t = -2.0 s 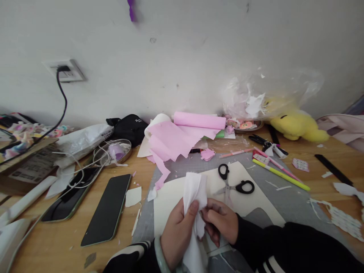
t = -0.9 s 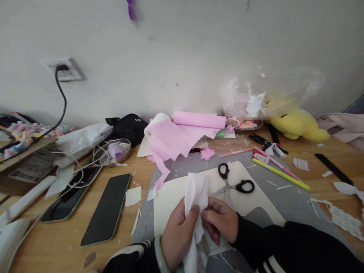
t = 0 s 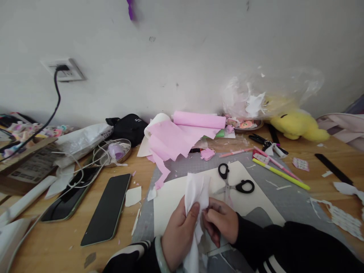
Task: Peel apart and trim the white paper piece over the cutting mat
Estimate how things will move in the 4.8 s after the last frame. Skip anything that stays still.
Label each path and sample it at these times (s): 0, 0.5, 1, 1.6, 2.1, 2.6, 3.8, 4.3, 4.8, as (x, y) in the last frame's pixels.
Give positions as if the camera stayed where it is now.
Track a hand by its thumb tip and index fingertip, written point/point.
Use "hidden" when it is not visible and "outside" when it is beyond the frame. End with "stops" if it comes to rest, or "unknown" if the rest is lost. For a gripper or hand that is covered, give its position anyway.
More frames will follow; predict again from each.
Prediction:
left hand: (198, 204)/(198, 191) (198, 203)/(198, 192) (199, 202)/(200, 194) (199, 204)/(198, 191) (202, 206)/(205, 199) (200, 205)/(202, 197) (200, 204)/(202, 197) (201, 204)/(204, 197) (202, 208)/(205, 202)
right hand: (205, 215)/(200, 214) (205, 215)/(197, 213) (206, 213)/(193, 204) (205, 214)/(193, 207) stops

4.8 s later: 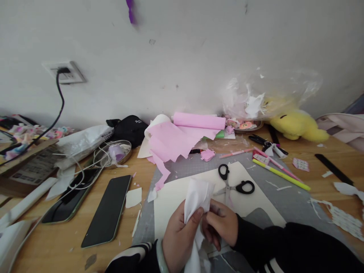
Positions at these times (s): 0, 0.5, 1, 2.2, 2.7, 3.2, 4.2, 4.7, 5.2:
left hand: (202, 209)/(205, 203) (202, 211)/(205, 204) (196, 207)/(197, 210) (199, 205)/(203, 207) (200, 206)/(202, 198) (198, 203)/(198, 195) (199, 206)/(200, 196) (196, 203)/(196, 193) (196, 203)/(195, 192)
right hand: (204, 218)/(192, 210) (204, 218)/(193, 212) (203, 219)/(201, 218) (204, 224)/(202, 224) (204, 221)/(197, 218) (202, 221)/(199, 223) (204, 221)/(198, 219) (201, 219)/(200, 221) (203, 223)/(200, 222)

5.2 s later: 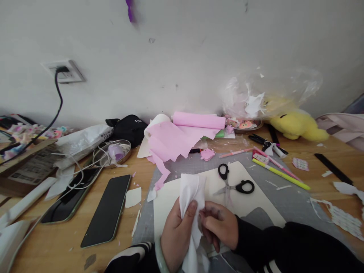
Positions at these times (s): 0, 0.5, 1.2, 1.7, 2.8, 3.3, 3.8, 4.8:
left hand: (195, 203)/(194, 192) (200, 206)/(202, 196) (200, 206)/(201, 197) (199, 206)/(201, 197) (200, 207)/(203, 201) (201, 207)/(204, 203) (197, 205)/(199, 199) (197, 203)/(198, 195)
right hand: (203, 223)/(200, 222) (205, 221)/(193, 215) (204, 223)/(197, 219) (204, 223)/(197, 219) (205, 223)/(198, 223) (205, 224)/(199, 225) stops

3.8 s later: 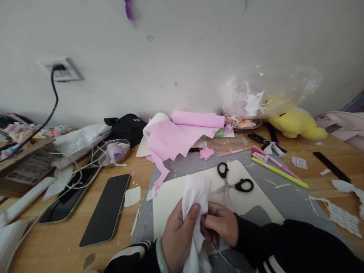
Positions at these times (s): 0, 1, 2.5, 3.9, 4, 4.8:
white paper piece: (197, 223) (196, 222) (194, 222) (189, 220) (192, 220) (194, 221)
left hand: (197, 204)/(198, 197) (196, 202)/(198, 194) (194, 200)/(195, 192) (190, 199)/(190, 192) (191, 199)/(192, 193) (194, 199)/(196, 194)
right hand: (205, 224)/(199, 223) (202, 226)/(200, 224) (204, 222)/(201, 220) (204, 221)/(201, 219) (203, 221)/(200, 217) (203, 218)/(199, 216)

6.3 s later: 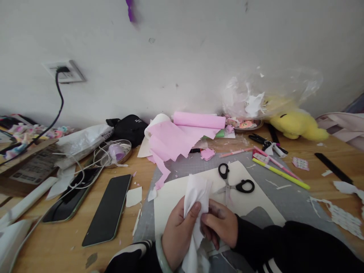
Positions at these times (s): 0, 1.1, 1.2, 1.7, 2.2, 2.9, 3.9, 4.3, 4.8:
right hand: (201, 219)/(197, 215) (204, 221)/(197, 217) (204, 221)/(196, 215) (204, 221)/(197, 218) (204, 220)/(200, 220) (200, 225)/(200, 224) (201, 224)/(201, 224) (202, 227)/(203, 227) (203, 223)/(205, 227)

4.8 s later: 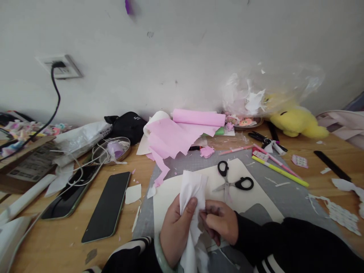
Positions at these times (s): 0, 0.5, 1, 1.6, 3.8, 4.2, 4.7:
white paper piece: (195, 220) (195, 219) (194, 219) (187, 217) (197, 233) stops
left hand: (195, 198)/(196, 190) (196, 198)/(196, 191) (195, 198)/(196, 190) (187, 191)/(187, 188) (190, 201)/(186, 191) (191, 201)/(188, 193) (192, 205)/(191, 197)
right hand: (202, 220)/(204, 224) (202, 216)/(200, 218) (201, 215)/(198, 216) (203, 226)/(199, 226) (327, 253)/(311, 233) (358, 251)/(343, 244) outside

